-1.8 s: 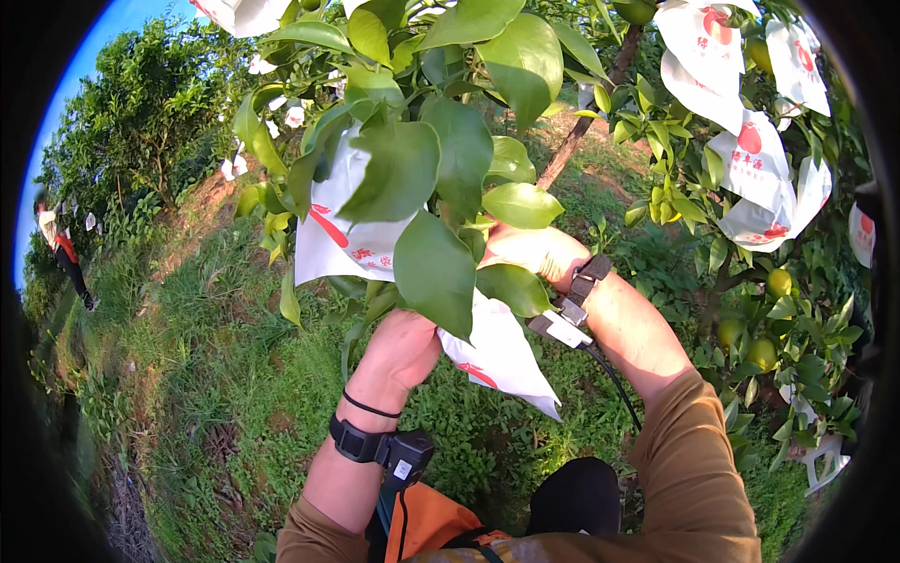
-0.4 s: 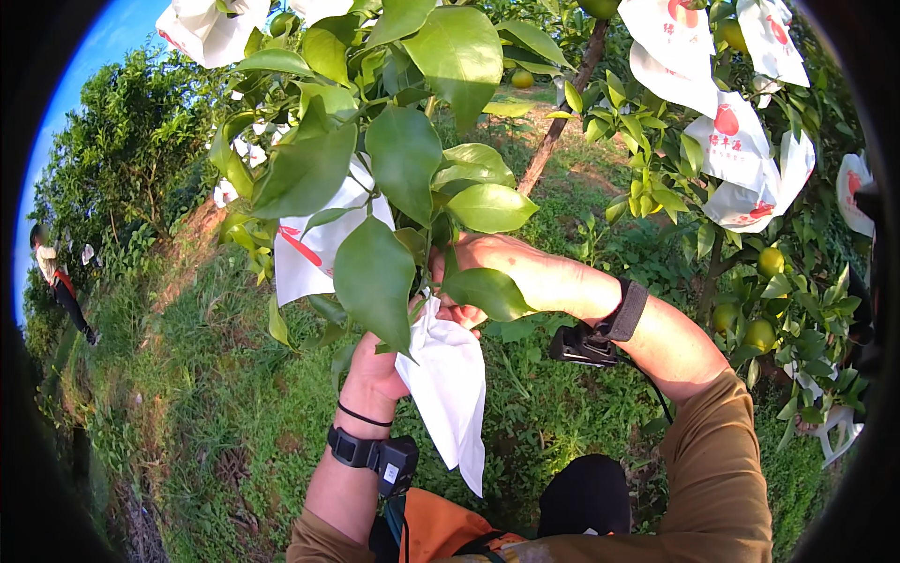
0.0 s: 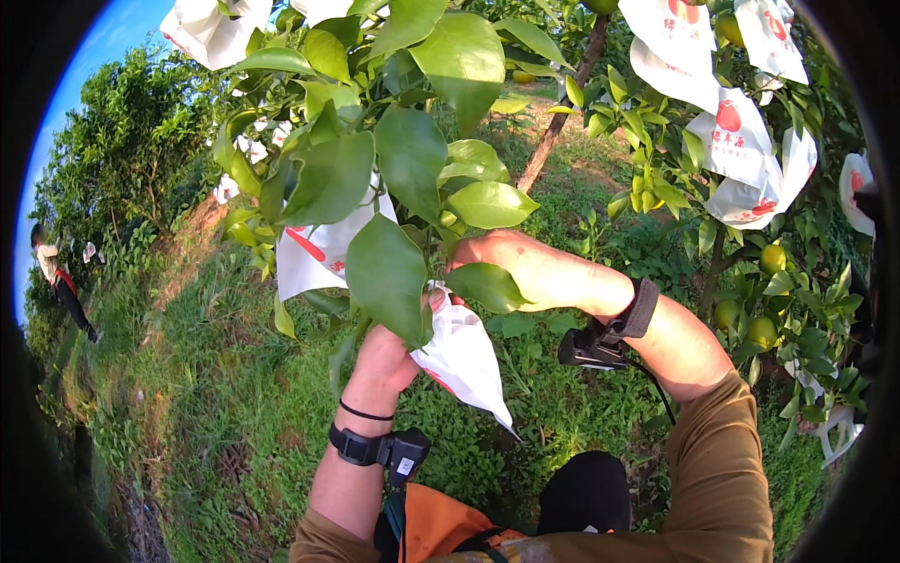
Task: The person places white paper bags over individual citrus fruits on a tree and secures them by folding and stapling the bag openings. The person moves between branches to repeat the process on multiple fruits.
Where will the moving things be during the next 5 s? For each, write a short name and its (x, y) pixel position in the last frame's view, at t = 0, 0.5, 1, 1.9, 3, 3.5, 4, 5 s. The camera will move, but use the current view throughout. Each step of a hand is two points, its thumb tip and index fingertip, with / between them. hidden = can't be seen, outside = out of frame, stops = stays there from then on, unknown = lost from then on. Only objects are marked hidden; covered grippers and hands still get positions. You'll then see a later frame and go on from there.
white paper fruit bag with red print: (461, 355) (481, 345) (480, 350) (493, 339) hidden (471, 338) (488, 346) (475, 357)
left hand: (433, 294)/(450, 290) (437, 288)/(451, 274) (438, 291)/(437, 279) (459, 286)/(459, 275) (456, 297)/(447, 271) (435, 278)/(450, 275) (446, 288)/(462, 273) (446, 287)/(465, 282)
right hand: (466, 290)/(461, 283) (464, 278)/(469, 281) (466, 283)/(475, 286) (491, 275)/(487, 263) (444, 296)/(442, 288) (458, 262)/(444, 252) (457, 254)/(464, 263) (475, 237)/(454, 242)

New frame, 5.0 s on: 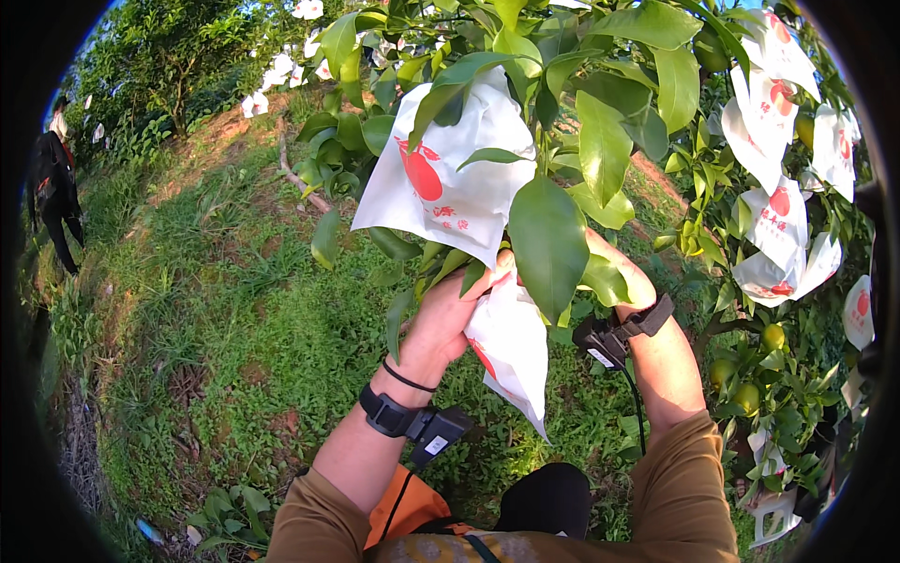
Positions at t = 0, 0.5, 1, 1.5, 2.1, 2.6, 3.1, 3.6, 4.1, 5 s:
white paper fruit bag with red print: (510, 342) (518, 334) (522, 333) (523, 333) (518, 338) (535, 325) (536, 322) (532, 323) (532, 322) (531, 335)
left hand: (501, 263)/(514, 264) (500, 275)/(503, 264) (507, 267)/(505, 255) (507, 267)/(511, 261) (512, 270)/(514, 266) (508, 282)/(516, 277) (518, 268)/(527, 267) (510, 262)/(522, 277) (511, 267)/(523, 279) (506, 282)/(513, 277)
right hand: (557, 224)/(527, 220) (547, 256)/(527, 216) (555, 281)/(546, 267) (551, 252)/(539, 239) (539, 256)/(535, 255) (548, 273)/(542, 259) (535, 266)/(535, 242) (562, 259)/(553, 242) (565, 275)/(554, 257) (532, 282)/(541, 260)

